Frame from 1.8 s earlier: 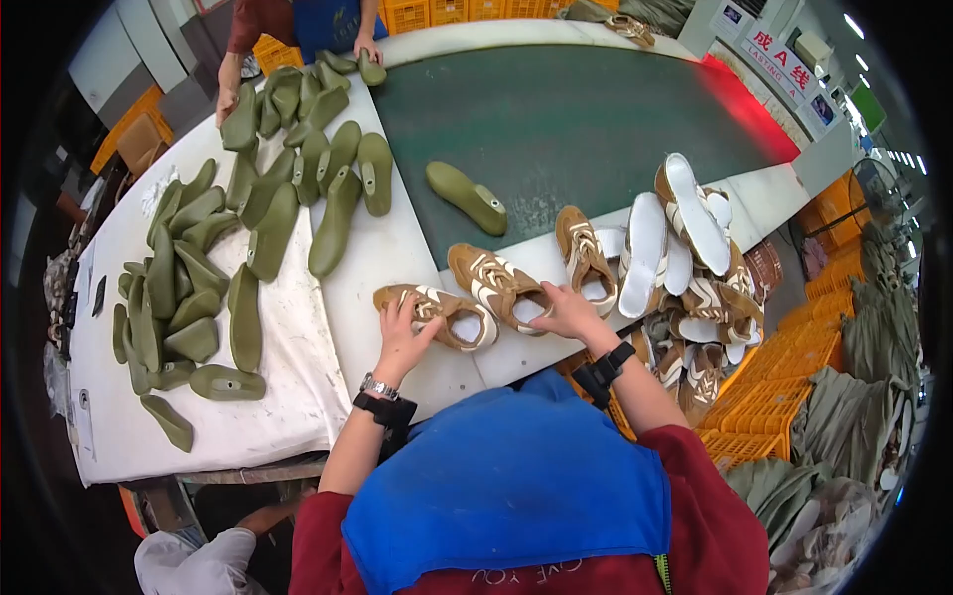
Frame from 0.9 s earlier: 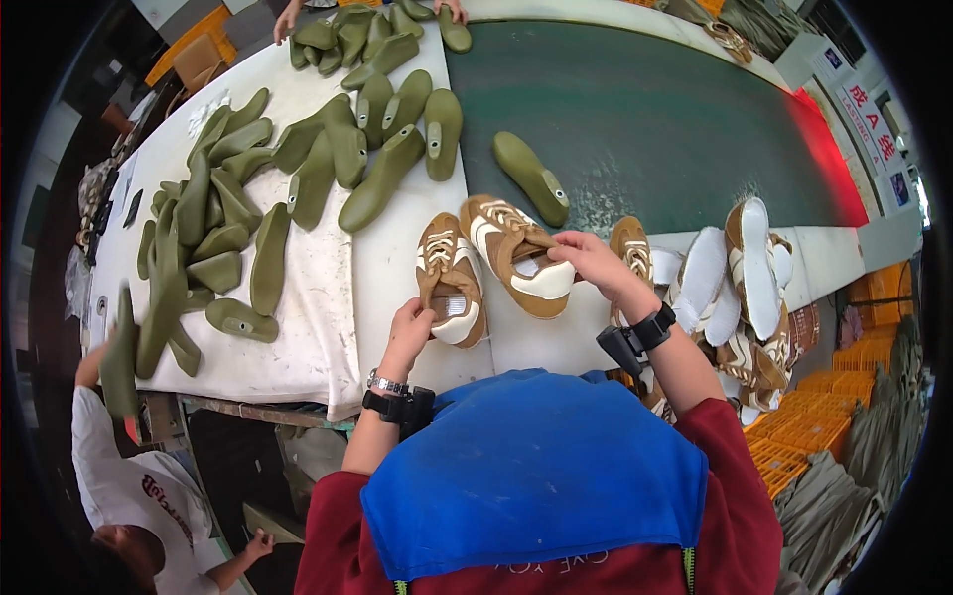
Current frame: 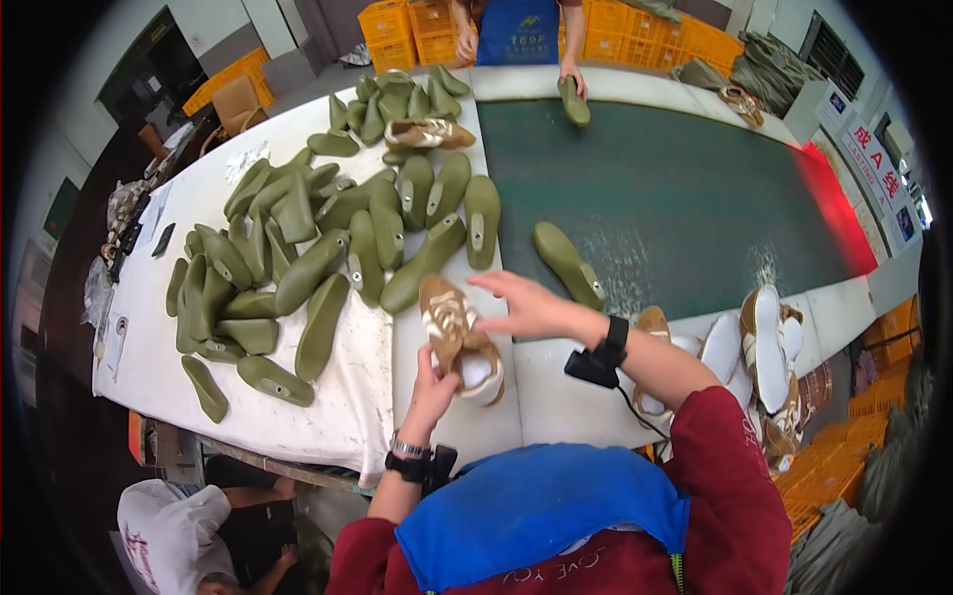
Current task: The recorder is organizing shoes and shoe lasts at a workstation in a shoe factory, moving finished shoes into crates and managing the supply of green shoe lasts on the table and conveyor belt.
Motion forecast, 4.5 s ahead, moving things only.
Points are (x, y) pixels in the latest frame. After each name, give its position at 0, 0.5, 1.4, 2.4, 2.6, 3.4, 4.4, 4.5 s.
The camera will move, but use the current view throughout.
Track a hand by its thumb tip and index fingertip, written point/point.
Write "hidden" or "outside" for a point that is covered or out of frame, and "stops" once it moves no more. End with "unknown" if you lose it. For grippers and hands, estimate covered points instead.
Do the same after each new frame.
brown sneaker with white stripes: (460, 339) (509, 299) (524, 327) (507, 348) (503, 360) (525, 278) (612, 181) (612, 181)
green shoe last: (569, 265) (569, 265) (569, 265) (569, 265) (599, 257) (653, 225) stops
green shoe last: (481, 220) (481, 220) (481, 220) (481, 220) (481, 220) (481, 220) (567, 237) (571, 240)
left hand: (455, 375)/(440, 343) (495, 342)/(488, 317) (515, 339)/(523, 305) (503, 332)/(507, 322) (492, 341)/(493, 334) (525, 249)/(525, 244) (562, 278)/(558, 253) (570, 280)/(566, 257)
right hand: (481, 327)/(469, 280) (553, 321)/(545, 296) (568, 323)/(571, 300) (578, 308)/(580, 269) (598, 293)/(597, 264) (554, 280)/(552, 264) (606, 331)/(599, 314) (611, 344)/(604, 326)

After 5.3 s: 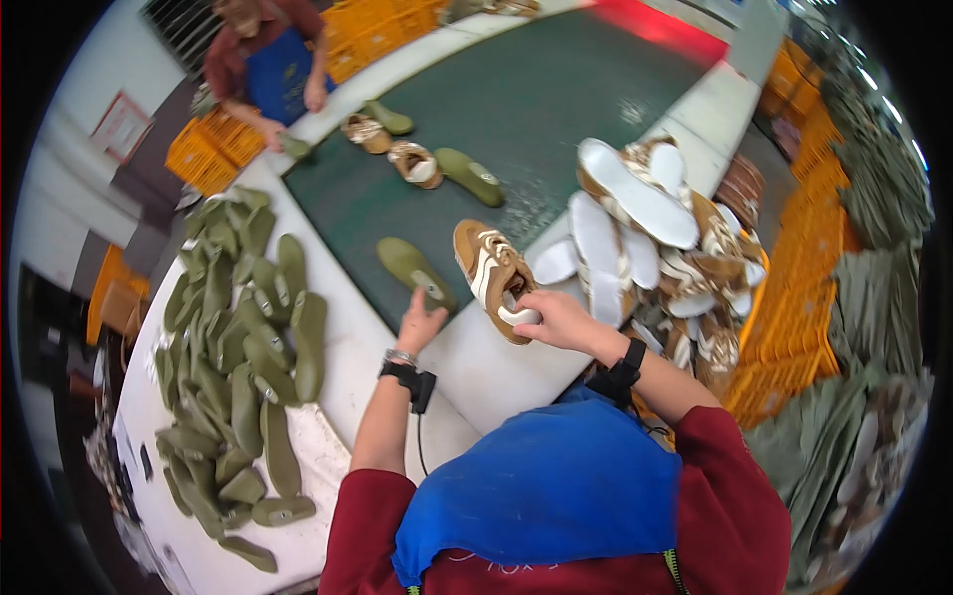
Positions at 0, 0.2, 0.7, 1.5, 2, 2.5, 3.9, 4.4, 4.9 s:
brown sneaker with white stripes: (496, 280) (404, 247) (322, 168) stops
green shoe last: (415, 274) (435, 267) stops
brown sneaker with white stripes: (636, 193) (636, 193) (636, 193) (587, 197) (486, 384) (384, 396) (384, 396) (384, 396) (208, 255)
brown sneaker with white stripes: (596, 256) (596, 256) (596, 256) (596, 256) (597, 260) (506, 325) (446, 364) (439, 361) (253, 248)
brown sneaker with white stripes: (640, 256) (640, 256) (640, 256) (640, 256) (640, 256) (640, 256) (496, 347) (457, 340) (280, 233)
left hand: (442, 312)/(423, 289) (443, 352)/(433, 336) (460, 377)/(453, 359) (486, 305)/(467, 274) (451, 376)/(446, 353) (489, 373)/(470, 350) (444, 403)/(426, 396) (454, 383)/(444, 382) (253, 277)/(250, 272)
right hand: (519, 329)/(518, 309) (424, 272)/(416, 242) (560, 268)/(560, 249) (644, 226)/(643, 213) (617, 286)/(627, 272) (529, 382)/(523, 354) (514, 360)/(501, 323) (460, 366)/(446, 345) (599, 264)/(594, 241)

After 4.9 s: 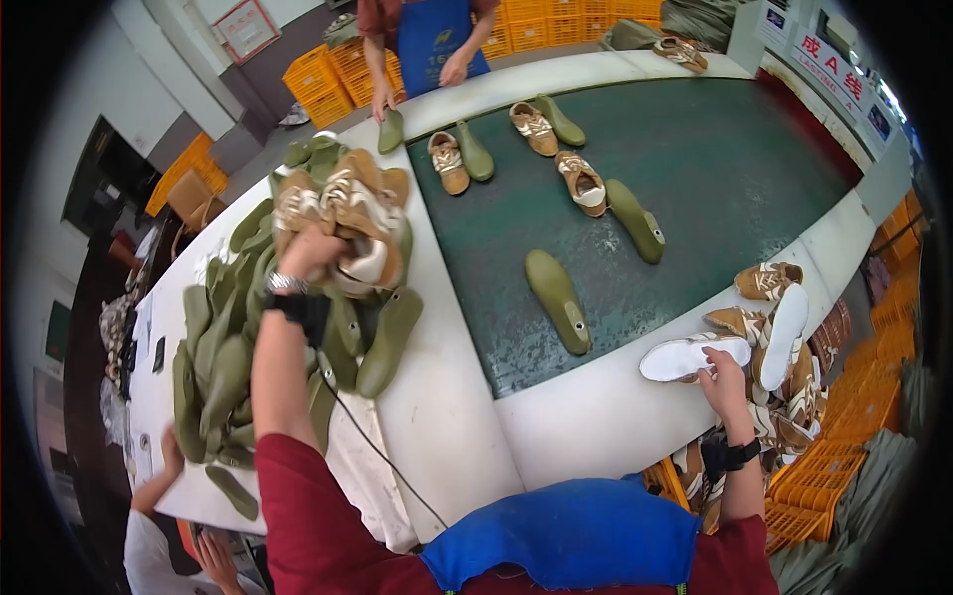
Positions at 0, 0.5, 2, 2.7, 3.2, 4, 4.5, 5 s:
brown sneaker with white stripes: (694, 357) (702, 338) (606, 483) (606, 483) (534, 438) (328, 201) stops
brown sneaker with white stripes: (783, 336) (783, 336) (624, 422) (479, 409) (491, 405) (339, 227) stops
brown sneaker with white stripes: hidden hidden (793, 362) (795, 357) (594, 415) (583, 412) (580, 376) (565, 389)
left hand: (343, 254)/(340, 245) (377, 248)/(372, 224) (605, 455)/(605, 409) (468, 432)/(467, 417) (496, 435)/(497, 425) (335, 260)/(317, 238) (566, 398)/(557, 368) (539, 389)/(541, 369)
right hand: (696, 374)/(701, 350) (695, 365)/(690, 341) (697, 378)/(682, 377) (777, 384)/(776, 364) (658, 422)/(649, 415) (631, 429)/(631, 403) (605, 403)/(611, 395) (590, 438)/(602, 407)

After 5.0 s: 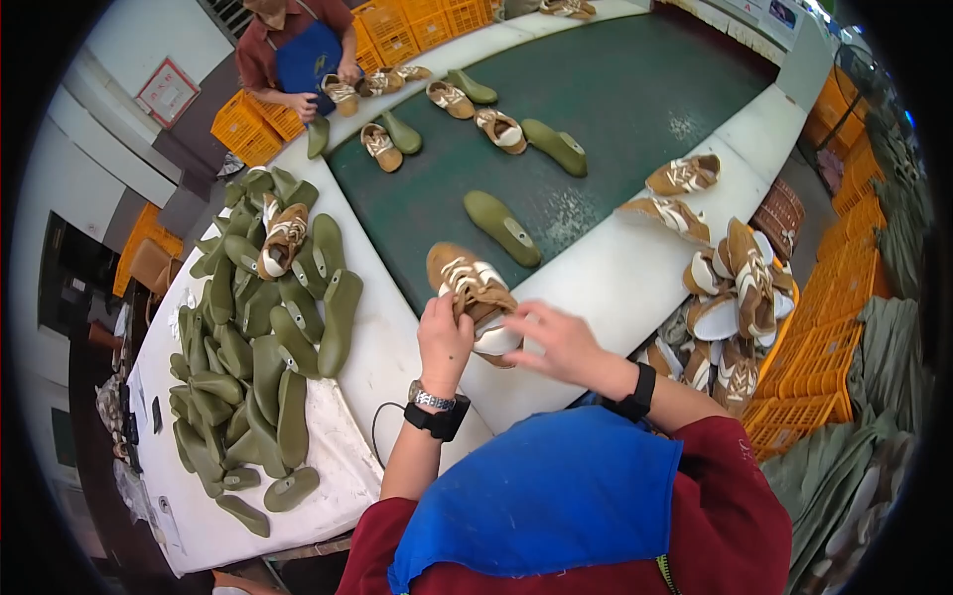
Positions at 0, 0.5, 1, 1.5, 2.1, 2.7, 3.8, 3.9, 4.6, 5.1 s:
green shoe last: (502, 228) (502, 228) (496, 217) (523, 210) stops
green shoe last: (338, 321) (338, 321) (367, 303) (417, 269) (419, 258) stops
brown sneaker with white stripes: (475, 302) (447, 219) (444, 171) stops
brown sneaker with white stripes: (667, 217) (667, 217) (667, 217) (667, 217) (602, 233) (519, 298) (454, 278) (452, 280) (446, 338) (435, 331)
left hand: (462, 315)/(458, 296) (372, 329)/(353, 314) (393, 301)/(388, 285) (424, 290)/(431, 288) (477, 322)/(471, 291) (437, 268)/(453, 255) (477, 329)/(428, 281) (474, 330)/(428, 283) (362, 484)/(341, 467) unknown
right hand: (517, 348)/(515, 311) (473, 238)/(460, 223) (530, 241)/(525, 217) (618, 227)/(617, 204) (622, 235)/(623, 231) (564, 277)/(545, 271) (499, 312)/(483, 246) (497, 314)/(481, 250) (484, 324)/(460, 299) (470, 317)/(440, 297)

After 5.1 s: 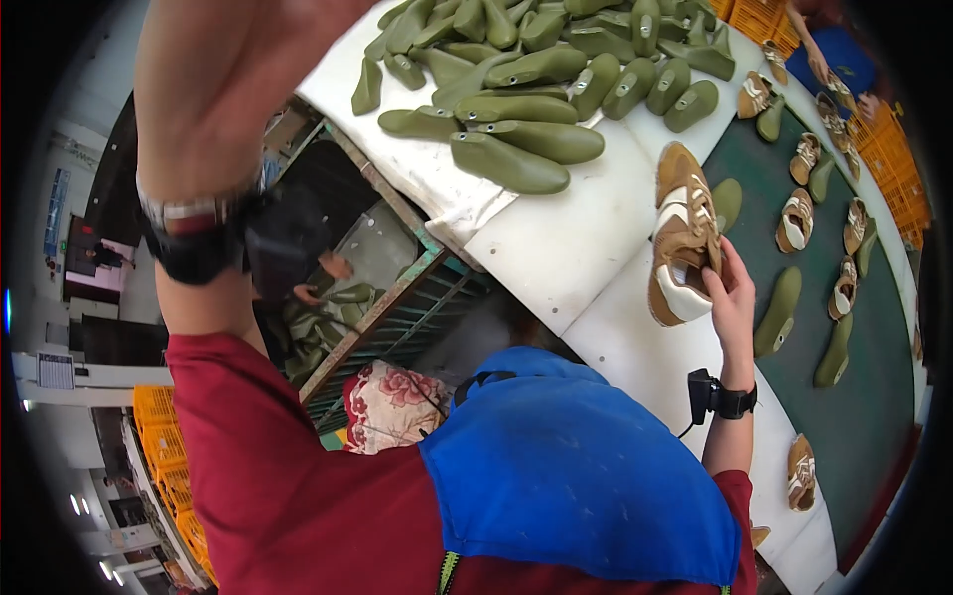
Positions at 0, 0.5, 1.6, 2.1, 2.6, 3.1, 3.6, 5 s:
brown sneaker with white stripes: (683, 234) (737, 230) (756, 230) (762, 239) (717, 257) (712, 172) (738, 161) (746, 175)
brown sneaker with white stripes: (801, 472) (801, 472) (801, 472) (801, 472) (801, 472) (801, 472) (804, 471) (737, 309)
left hand: outside (693, 224)/(719, 197) (710, 199)/(729, 181) (689, 235)/(716, 212) (665, 261)/(683, 235) (690, 174)/(690, 158) (702, 173)/(719, 155) (726, 337)/(734, 323)
right hand: (703, 268)/(712, 233) (717, 276)/(755, 231) (749, 230)/(760, 240) (728, 271)/(756, 261) (726, 276)/(738, 260) (730, 311)/(744, 298) (795, 461)/(812, 460) (734, 367)/(762, 347)

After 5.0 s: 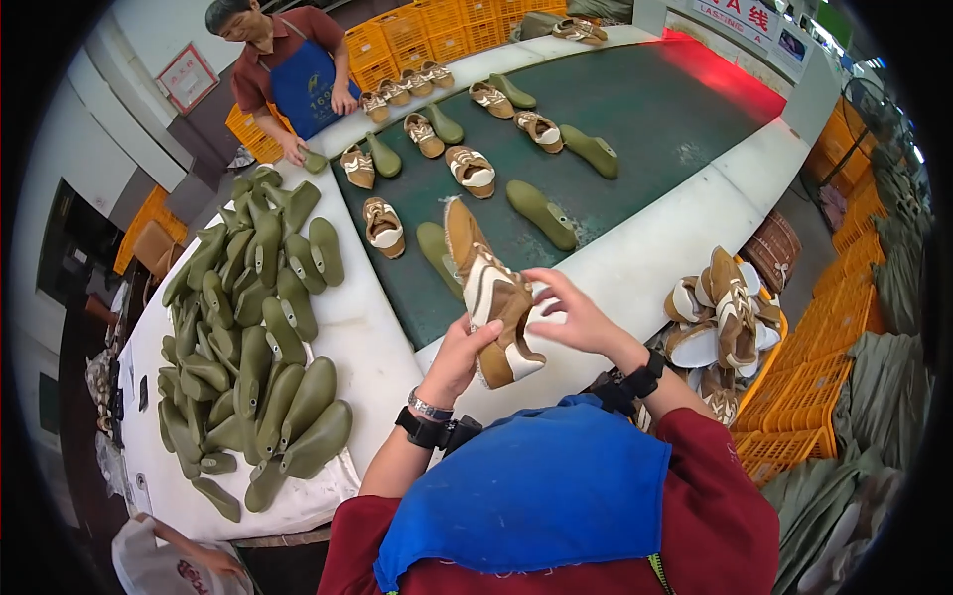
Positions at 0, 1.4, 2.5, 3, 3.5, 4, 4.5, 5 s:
brown sneaker with white stripes: (491, 293) (510, 348) (520, 249) (577, 317) stops
brown sneaker with white stripes: (733, 308) (733, 308) (578, 318) (477, 311) (486, 290) (481, 273) (459, 306) (433, 310)
brown sneaker with white stripes: hidden hidden (742, 281) (741, 282) (726, 252) hidden hidden hidden
brown sneaker with white stripes: hidden hidden (693, 301) (693, 301) (693, 301) (693, 301) (696, 271) (657, 245)
left hand: (502, 326)/(499, 305) (489, 344)/(503, 330) (552, 337)/(551, 301) (477, 315)/(477, 296) (458, 295)/(475, 282) (464, 290)/(478, 277) (438, 316)/(450, 302) (400, 324)/(422, 306)
right hand: (532, 320)/(523, 286) (523, 332)/(510, 313) (594, 336)/(590, 300) (696, 283)/(715, 271) (738, 288)/(744, 276) (555, 326)/(543, 316) (699, 288)/(690, 283) (702, 295)/(691, 293)

